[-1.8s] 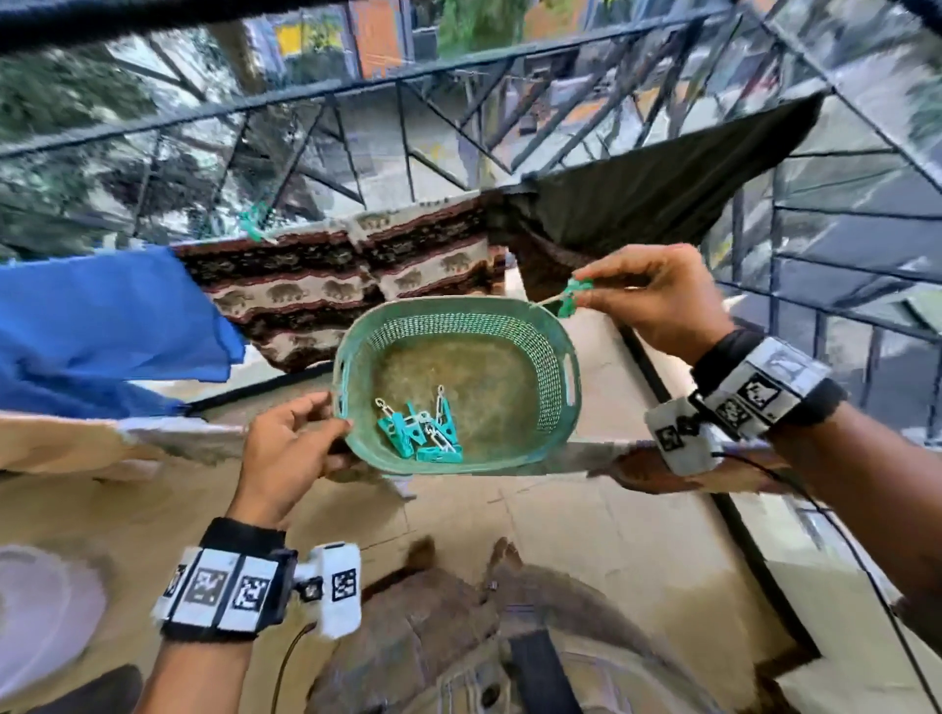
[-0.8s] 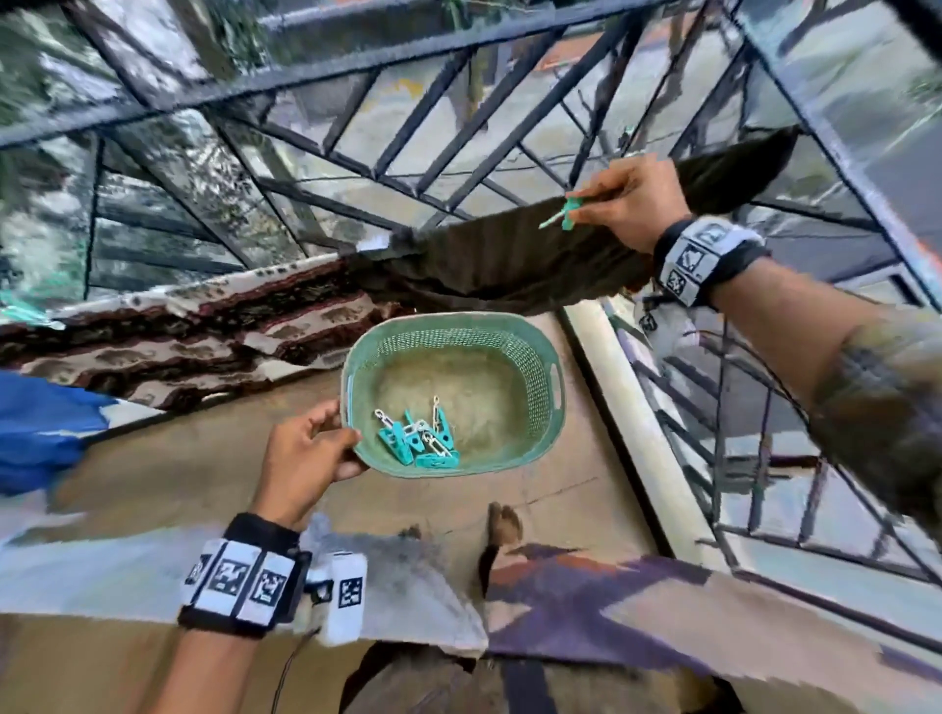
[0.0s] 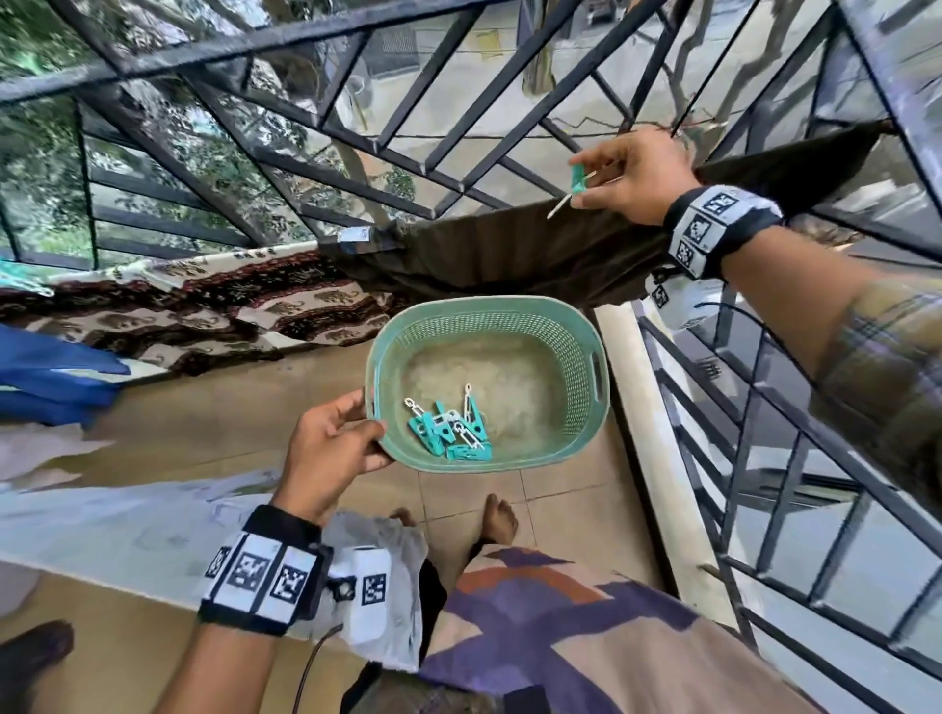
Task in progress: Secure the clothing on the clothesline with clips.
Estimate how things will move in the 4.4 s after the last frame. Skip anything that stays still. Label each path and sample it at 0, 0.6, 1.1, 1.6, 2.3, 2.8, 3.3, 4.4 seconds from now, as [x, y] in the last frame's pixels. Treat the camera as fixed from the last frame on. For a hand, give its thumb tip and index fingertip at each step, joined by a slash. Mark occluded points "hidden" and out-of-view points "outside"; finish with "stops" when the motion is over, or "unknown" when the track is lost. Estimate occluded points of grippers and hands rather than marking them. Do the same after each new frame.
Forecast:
green plastic basket: [487, 383] [476, 432] [308, 668] outside outside outside outside outside
teal clothes clip: [468, 452] [447, 512] outside outside outside outside outside outside
left hand: [383, 429]/[394, 394] [348, 486]/[341, 440] outside/[150, 698] outside outside outside outside outside
right hand: [580, 203]/[577, 163] [482, 295]/[473, 281] outside/[222, 686] outside outside outside outside outside

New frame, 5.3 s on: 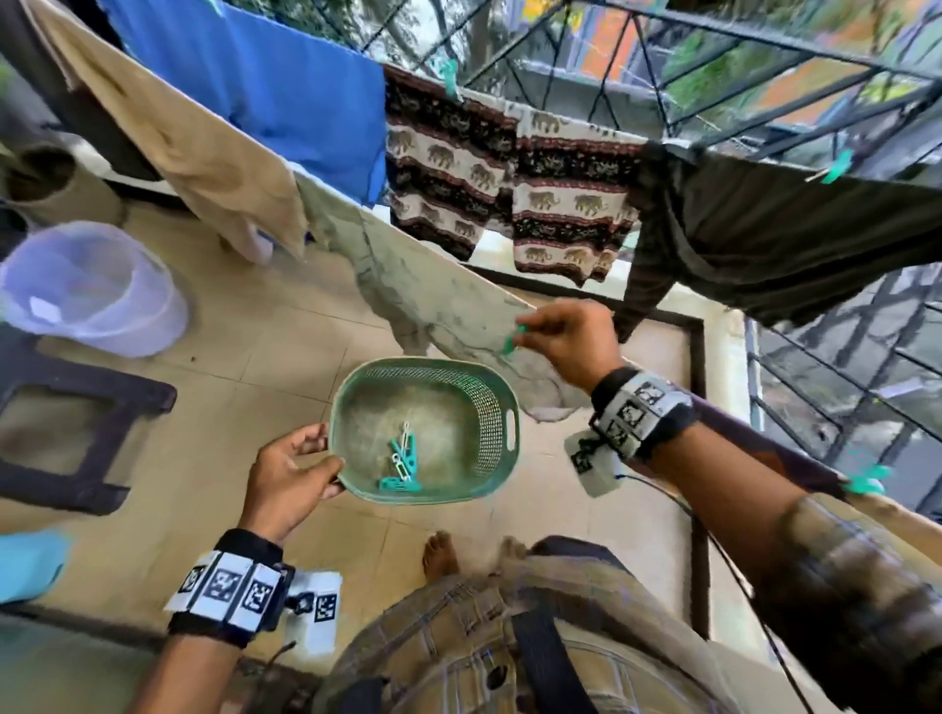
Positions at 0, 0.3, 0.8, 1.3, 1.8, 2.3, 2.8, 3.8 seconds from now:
green plastic basket: [424, 430] [399, 401] [386, 343] [338, 315] [174, 319] [86, 317] [48, 255] outside
teal clothes clip: [514, 339] [528, 291] [523, 290] hidden hidden hidden hidden hidden
teal clothes clip: [405, 453] [383, 423] [375, 357] [316, 325] [117, 337] [79, 344] [24, 125] [145, 66]
teal clothes clip: [399, 484] [382, 457] [375, 395] [321, 368] [148, 375] [67, 375] [33, 301] outside
left hand: [340, 456]/[333, 425] [316, 437]/[304, 406] [307, 382]/[294, 354] [249, 350]/[238, 322] [87, 359]/[75, 331] outside outside outside
right hand: [516, 336]/[522, 323] [526, 289]/[532, 281] [509, 302]/[525, 285] [353, 261]/[367, 262] [171, 351]/[214, 328] [80, 352]/[104, 333] [60, 158]/[76, 142] [158, 82]/[184, 89]

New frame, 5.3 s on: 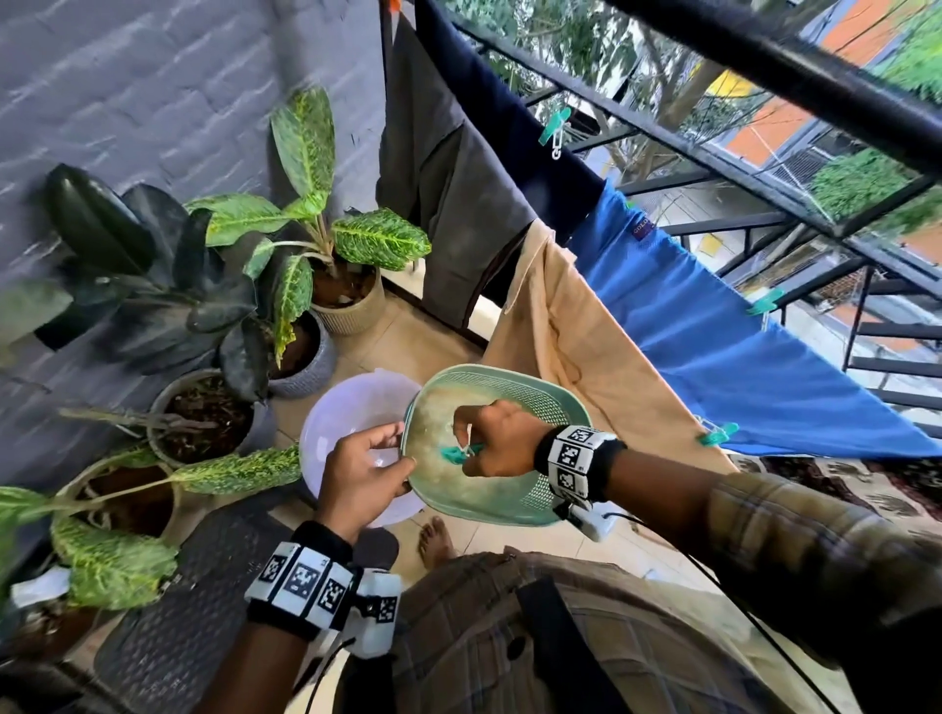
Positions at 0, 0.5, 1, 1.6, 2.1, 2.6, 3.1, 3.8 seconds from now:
green plastic basket: [495, 445] [486, 428] [449, 370] [405, 279] [399, 263] [399, 276] [362, 337] [263, 671]
teal clothes clip: [458, 453] [481, 422] [519, 263] [503, 181] [498, 182] [502, 176] stops
left hand: [416, 457]/[415, 428] [400, 443]/[398, 413] [363, 396]/[353, 366] [333, 316]/[320, 295] [331, 304]/[313, 285] [328, 321]/[311, 301] [279, 408]/[262, 381] outside
right hand: [464, 466]/[467, 446] [472, 433]/[473, 407] [540, 257]/[541, 257] [513, 160]/[512, 160] [495, 173]/[510, 172] [499, 143]/[519, 151] [445, 236]/[467, 248] [317, 623]/[329, 590]

